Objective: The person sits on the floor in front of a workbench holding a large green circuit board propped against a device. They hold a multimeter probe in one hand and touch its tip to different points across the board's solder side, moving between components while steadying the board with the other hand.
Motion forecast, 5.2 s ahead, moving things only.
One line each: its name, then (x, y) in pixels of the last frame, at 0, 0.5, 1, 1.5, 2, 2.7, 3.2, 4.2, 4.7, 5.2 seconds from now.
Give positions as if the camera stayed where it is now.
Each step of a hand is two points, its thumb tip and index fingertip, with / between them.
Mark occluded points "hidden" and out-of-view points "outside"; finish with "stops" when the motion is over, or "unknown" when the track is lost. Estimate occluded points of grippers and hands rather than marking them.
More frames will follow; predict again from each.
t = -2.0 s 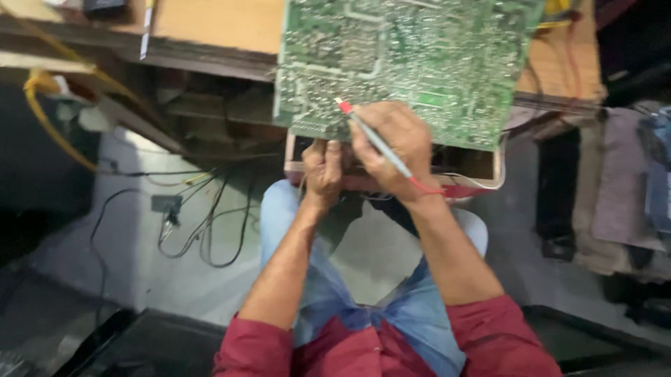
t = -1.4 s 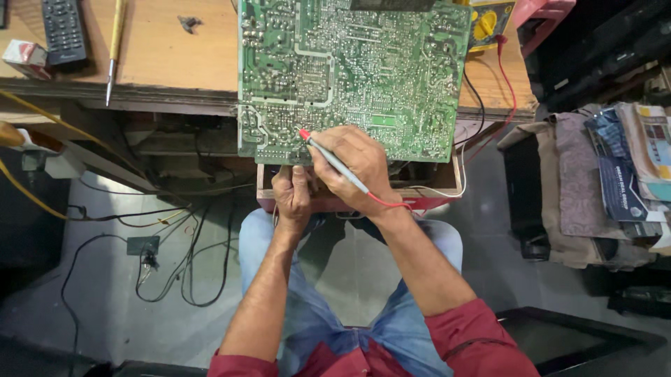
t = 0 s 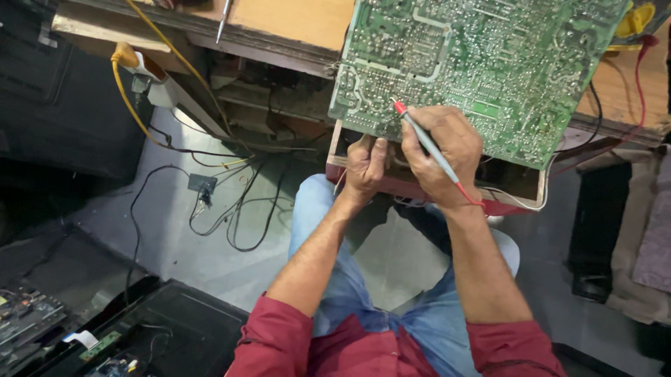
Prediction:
grey and red multimeter probe: (428, 145) (432, 147) (432, 146) (415, 147) (415, 150) (393, 158) (386, 162) (393, 171) (395, 176) (400, 175)
left hand: (383, 139)/(390, 144) (385, 136)/(392, 136) (386, 136)/(393, 141) (387, 136)/(394, 134) (388, 138)/(394, 130) (393, 143)/(397, 138) (390, 143)/(395, 146) (391, 144)/(396, 140) stops
right hand: (407, 122)/(412, 113) (408, 122)/(413, 112) (409, 121)/(415, 107) (396, 129)/(400, 113) (397, 131)/(398, 118) (379, 140)/(380, 125) (373, 146)/(375, 127) (382, 149)/(384, 136) (384, 154)/(387, 142) (386, 152)/(392, 142)

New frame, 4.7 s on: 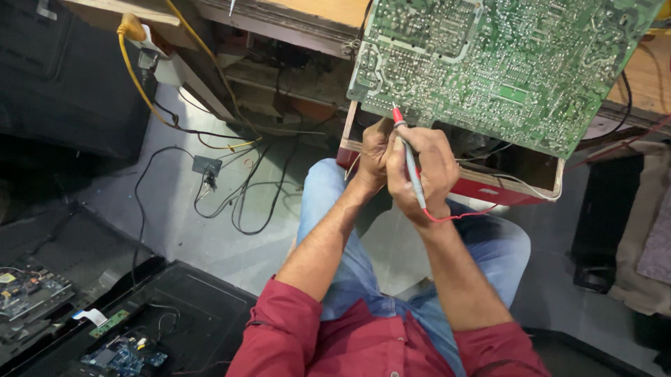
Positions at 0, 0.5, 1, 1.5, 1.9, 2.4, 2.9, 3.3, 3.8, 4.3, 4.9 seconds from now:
grey and red multimeter probe: (410, 163) (414, 163) (415, 167) (428, 170) (429, 168) (435, 169) (437, 174) (440, 168) (451, 170) (459, 171) (457, 167)
left hand: (402, 125)/(406, 129) (401, 125)/(406, 126) (399, 125)/(405, 128) (399, 123)/(403, 132) (398, 123)/(405, 128) (395, 123)/(403, 129) (392, 125)/(396, 136) (391, 123)/(397, 130) (389, 124)/(396, 125) (385, 125)/(393, 137) (381, 124)/(387, 139)
right hand: (399, 140)/(404, 128) (401, 138)/(408, 127) (404, 143)/(409, 133) (418, 142)/(420, 133) (418, 140)/(421, 130) (426, 139)/(430, 131) (428, 145)/(431, 136) (431, 142)/(438, 130) (439, 146)/(453, 133) (448, 141)/(459, 131) (445, 138)/(456, 130)

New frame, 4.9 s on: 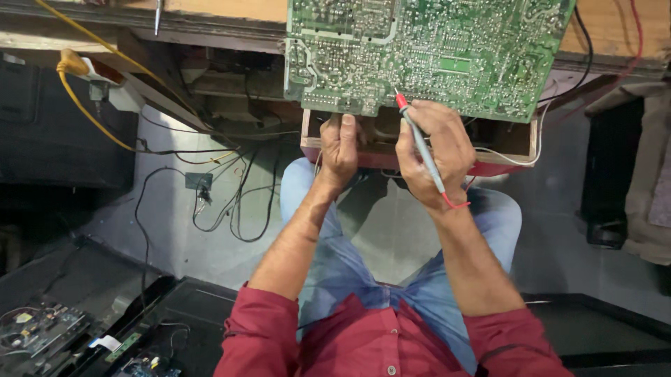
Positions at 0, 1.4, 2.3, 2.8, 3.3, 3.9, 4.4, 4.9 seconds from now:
left hand: (348, 115)/(359, 128) (367, 118)/(365, 124) (367, 118)/(365, 122) (366, 117)/(366, 116) (360, 117)/(363, 115) (358, 118)/(363, 112) (363, 120)/(364, 115) (365, 120)/(365, 118)

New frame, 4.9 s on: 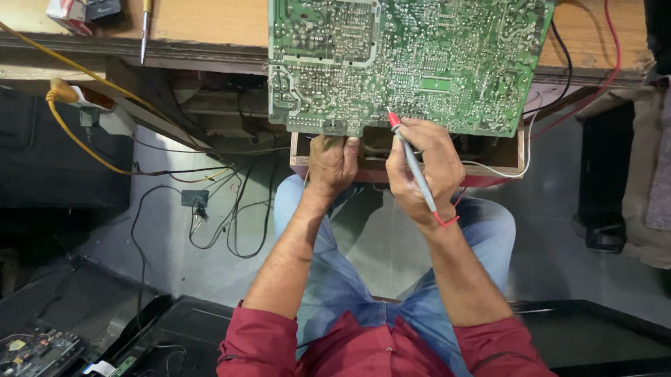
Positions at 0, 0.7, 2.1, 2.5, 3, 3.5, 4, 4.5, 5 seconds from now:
grey and red multimeter probe: (413, 165) (408, 162) (413, 151) (410, 150) (409, 149) (408, 151) (407, 152) (447, 146) (440, 158)
right hand: (397, 137)/(403, 128) (392, 135)/(398, 124) (396, 126)/(406, 114) (394, 126)/(403, 114) (391, 127)/(401, 112) (391, 127)/(400, 113) (391, 132)/(400, 115) (430, 119)/(441, 108) (421, 130)/(434, 120)

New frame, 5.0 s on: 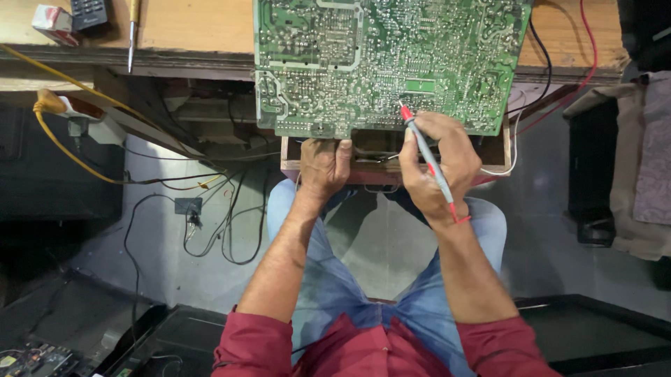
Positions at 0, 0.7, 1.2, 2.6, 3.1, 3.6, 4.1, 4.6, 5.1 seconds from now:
grey and red multimeter probe: (429, 158) (469, 152) (458, 146) (443, 118) (433, 101) (429, 100) (428, 98) (420, 98) (420, 97)
left hand: (348, 138)/(349, 135) (339, 140)/(345, 132) (340, 143)/(335, 150) (340, 143)/(346, 135) (343, 145)/(348, 135) (343, 146)/(346, 137) (344, 145)/(347, 137) (338, 147)/(342, 142) (338, 145)/(339, 141)
right hand: (409, 131)/(421, 121) (451, 123)/(463, 114) (442, 122)/(458, 107) (422, 91)/(434, 77) (410, 75)/(421, 60) (407, 74)/(417, 60) (406, 73)/(416, 59) (400, 74)/(411, 58) (399, 74)/(410, 57)

